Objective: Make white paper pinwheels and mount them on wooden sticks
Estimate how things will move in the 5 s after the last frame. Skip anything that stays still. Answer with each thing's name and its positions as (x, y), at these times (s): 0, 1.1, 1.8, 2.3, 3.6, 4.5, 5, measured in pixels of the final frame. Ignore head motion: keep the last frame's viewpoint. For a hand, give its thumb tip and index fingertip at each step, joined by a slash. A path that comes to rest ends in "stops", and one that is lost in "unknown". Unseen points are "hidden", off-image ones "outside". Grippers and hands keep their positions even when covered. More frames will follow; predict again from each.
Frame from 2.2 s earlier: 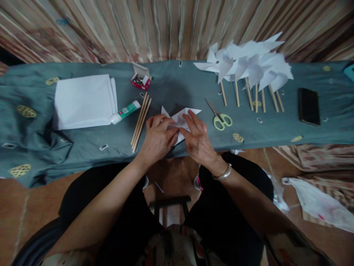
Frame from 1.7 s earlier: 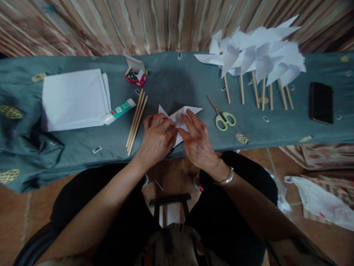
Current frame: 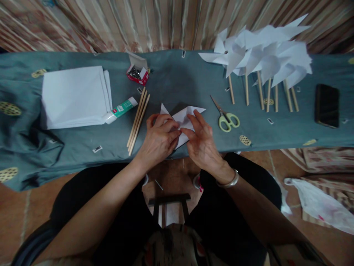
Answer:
left hand: (179, 136)/(181, 137) (180, 136)/(181, 136) (179, 136)/(181, 135) (180, 137)/(181, 136) (176, 126)/(177, 124) (181, 126)/(176, 120) (182, 125)/(175, 116)
right hand: (189, 138)/(179, 132) (193, 138)/(180, 127) (194, 137)/(178, 124) (192, 139)/(177, 132) (193, 137)/(177, 129) (203, 141)/(194, 125) (202, 139)/(193, 122)

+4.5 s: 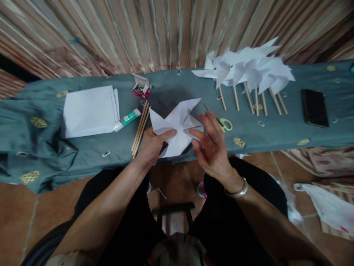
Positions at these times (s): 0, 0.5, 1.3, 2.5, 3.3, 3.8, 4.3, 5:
white paper pinwheel: (178, 129) (179, 127) (171, 126) (42, 93) (51, 94) (56, 94) (56, 92) (60, 92)
left hand: (178, 131)/(174, 125) (179, 130)/(173, 122) (170, 128)/(164, 122) (47, 98)/(37, 93) (49, 95)/(41, 90) (52, 94)/(45, 89) (56, 96)/(48, 91) (59, 94)/(55, 92)
right hand: (197, 142)/(187, 128) (196, 140)/(187, 126) (205, 126)/(202, 115) (138, 87)/(138, 89) (138, 89)/(140, 90) (139, 88)/(139, 90) (139, 92)/(137, 86) (139, 87)/(137, 88)

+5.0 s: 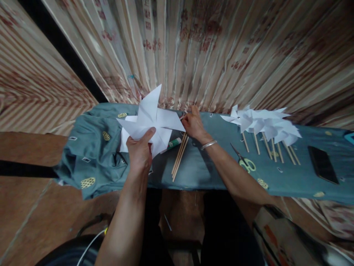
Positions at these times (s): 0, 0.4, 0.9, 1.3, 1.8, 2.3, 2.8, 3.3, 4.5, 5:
white paper pinwheel: (154, 124) (162, 125) (178, 127) (187, 127) (193, 132) (205, 141) (209, 144) (209, 145) (208, 147) (208, 148)
small metal thumbtack: hidden hidden (209, 142) (203, 147) (203, 150) (211, 150) stops
left hand: (157, 127)/(148, 123) (166, 127)/(156, 124) (182, 129)/(172, 127) (190, 129)/(182, 127) (195, 134)/(188, 131) (206, 141)/(201, 137) (211, 146)/(205, 142) (211, 148)/(205, 144) (212, 151)/(205, 140) (212, 151)/(205, 140)
right hand: (183, 120)/(181, 120) (204, 139)/(203, 141) (211, 146)/(207, 144) (205, 148)/(202, 148) (205, 150)/(203, 151) (213, 151)/(212, 152) (212, 151)/(211, 152) (211, 151)/(211, 152) (211, 152)/(212, 152) (210, 153)/(220, 133)

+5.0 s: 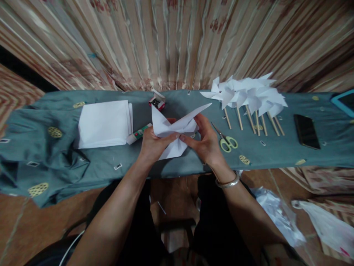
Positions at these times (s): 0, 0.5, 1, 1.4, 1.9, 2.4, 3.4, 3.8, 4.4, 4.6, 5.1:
right hand: (179, 137)/(191, 112) (181, 140)/(193, 114) (182, 140)/(187, 119) (182, 140)/(186, 122) (181, 139)/(185, 122) (181, 139)/(185, 123) (180, 138)/(184, 129) (180, 137)/(183, 131) (180, 137)/(181, 135) (180, 136)/(182, 133) (181, 137)/(185, 130)

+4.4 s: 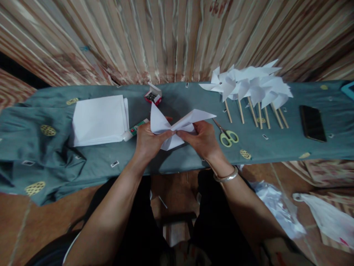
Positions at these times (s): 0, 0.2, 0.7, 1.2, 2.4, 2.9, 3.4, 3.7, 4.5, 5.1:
white paper pinwheel: (175, 129) (174, 129) (175, 130) (176, 130) (194, 136) (198, 147) (206, 147) (206, 148) (211, 153) (209, 152)
wooden stick: hidden hidden hidden hidden (150, 144) (152, 145) (180, 142) (179, 139) (184, 147) (183, 146)
left hand: (176, 131)/(170, 122) (176, 131)/(169, 121) (177, 132)/(171, 122) (177, 133)/(171, 122) (154, 130)/(157, 129) (155, 133)/(157, 135) (185, 143)/(183, 143) (182, 144)/(179, 142) (186, 149)/(186, 150) (184, 148)/(184, 150)
right hand: (177, 132)/(178, 130) (176, 132)/(179, 128) (177, 132)/(181, 124) (178, 133)/(181, 123) (201, 139)/(202, 131) (204, 148)/(201, 141) (214, 146)/(211, 139) (213, 147)/(208, 139) (217, 151)/(220, 138) (217, 148)/(214, 139)

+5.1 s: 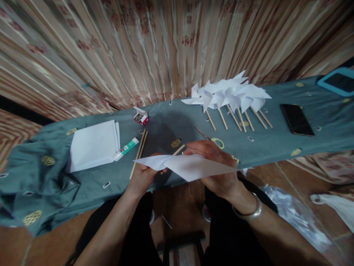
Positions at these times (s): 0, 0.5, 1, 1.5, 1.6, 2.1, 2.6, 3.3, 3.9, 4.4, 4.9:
white paper pinwheel: (183, 164) (183, 163) (183, 164) (182, 165) (182, 165) (182, 165) (182, 156) (177, 152) (173, 153) (174, 153) (175, 159)
wooden stick: (166, 160) (167, 161) (168, 162) (168, 162) (168, 162) (168, 163) (166, 161) (161, 161) (156, 163) (156, 164) (153, 164)
left hand: (167, 162)/(167, 164) (167, 162)/(166, 167) (167, 164)/(166, 167) (168, 165)/(166, 164) (168, 165)/(166, 163) (169, 165)/(166, 164) (168, 163)/(167, 168) (167, 163)/(166, 165) (162, 164)/(162, 165) (162, 164)/(162, 165) (158, 170)/(161, 163)
right hand: (191, 159)/(184, 152) (193, 159)/(184, 148) (192, 159)/(185, 149) (192, 159)/(187, 149) (192, 160)/(187, 148) (192, 160)/(188, 148) (189, 154)/(188, 146) (181, 152)/(182, 141) (174, 153)/(177, 145) (175, 154)/(174, 147) (179, 162)/(174, 153)

